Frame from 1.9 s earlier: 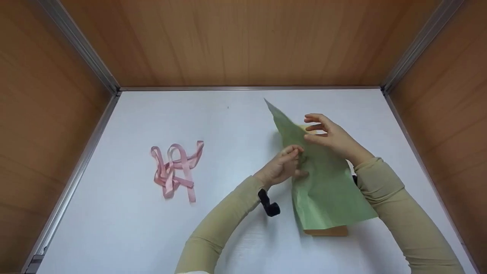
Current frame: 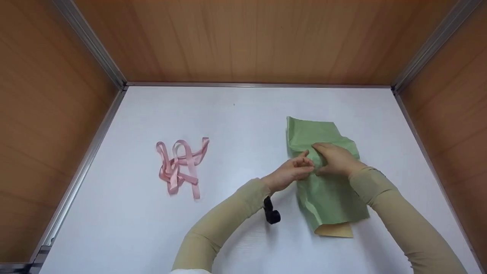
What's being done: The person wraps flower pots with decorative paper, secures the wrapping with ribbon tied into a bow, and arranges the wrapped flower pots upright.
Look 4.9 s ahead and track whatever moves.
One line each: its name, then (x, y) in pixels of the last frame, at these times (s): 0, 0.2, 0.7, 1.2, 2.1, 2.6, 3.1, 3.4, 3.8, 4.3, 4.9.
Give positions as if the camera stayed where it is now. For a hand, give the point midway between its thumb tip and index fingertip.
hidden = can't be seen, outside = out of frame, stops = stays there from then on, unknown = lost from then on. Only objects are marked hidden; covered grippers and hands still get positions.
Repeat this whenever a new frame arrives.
green and yellow wrapping paper: hidden (321, 182) (317, 179) (318, 179) (319, 181) (318, 176) (319, 167) (316, 163) (311, 162) (297, 160) (295, 160)

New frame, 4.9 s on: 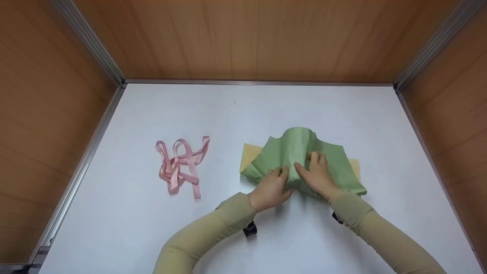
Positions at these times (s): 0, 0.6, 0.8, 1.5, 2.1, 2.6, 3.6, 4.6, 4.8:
left hand: (286, 178) (280, 184) (278, 188) (287, 182) (288, 180) unknown
right hand: (298, 161) (290, 148) (290, 147) (300, 150) (290, 146) (287, 148) unknown

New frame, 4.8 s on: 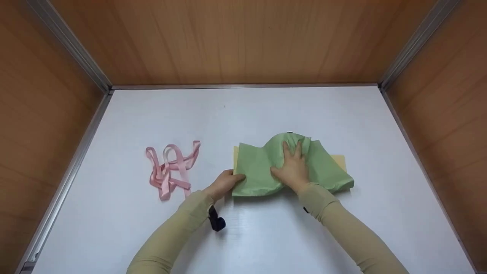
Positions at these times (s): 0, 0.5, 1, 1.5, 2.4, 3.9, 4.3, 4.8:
green and yellow wrapping paper: (283, 161) (284, 161) (284, 161) (291, 160) (293, 163) (308, 162) stops
left hand: (241, 176) (243, 175) (253, 171) (271, 159) (281, 158) (301, 176) stops
right hand: (276, 154) (275, 155) (275, 154) (276, 149) (294, 139) (340, 159) (336, 165) (335, 171)

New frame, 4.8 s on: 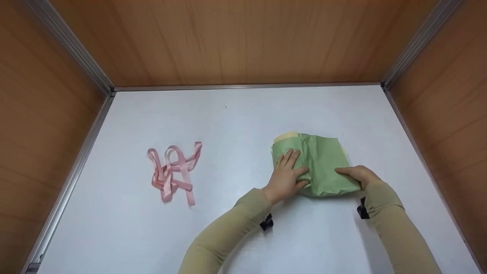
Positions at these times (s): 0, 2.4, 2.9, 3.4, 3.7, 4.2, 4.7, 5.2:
green and yellow wrapping paper: (312, 164) (307, 162) (300, 162) (294, 161) (287, 161) (286, 165) stops
left hand: (305, 176) (302, 177) (300, 176) (290, 158) (278, 153) (281, 146) (285, 155) (281, 170)

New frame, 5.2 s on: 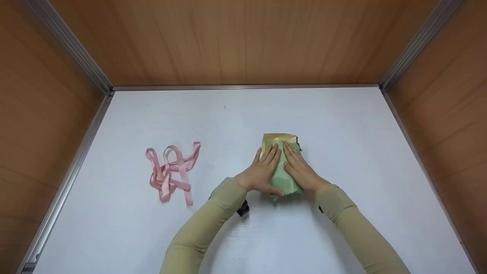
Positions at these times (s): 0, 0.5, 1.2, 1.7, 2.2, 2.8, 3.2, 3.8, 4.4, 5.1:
green and yellow wrapping paper: (282, 165) (283, 165) (285, 166) (285, 167) (281, 165) (280, 164) (281, 162) (282, 161) (276, 176) (275, 180)
white flower pot with flowers: hidden hidden hidden hidden (294, 143) (294, 140) (296, 143) (297, 144) (292, 159) (289, 162)
left hand: (280, 171) (283, 173) (283, 175) (283, 175) (279, 174) (276, 178) (277, 175) (281, 173) (275, 191) (272, 196)
right hand: (280, 153) (280, 153) (277, 137) (268, 136) (279, 167) (276, 172) (277, 170) (278, 170) (273, 188) (271, 193)

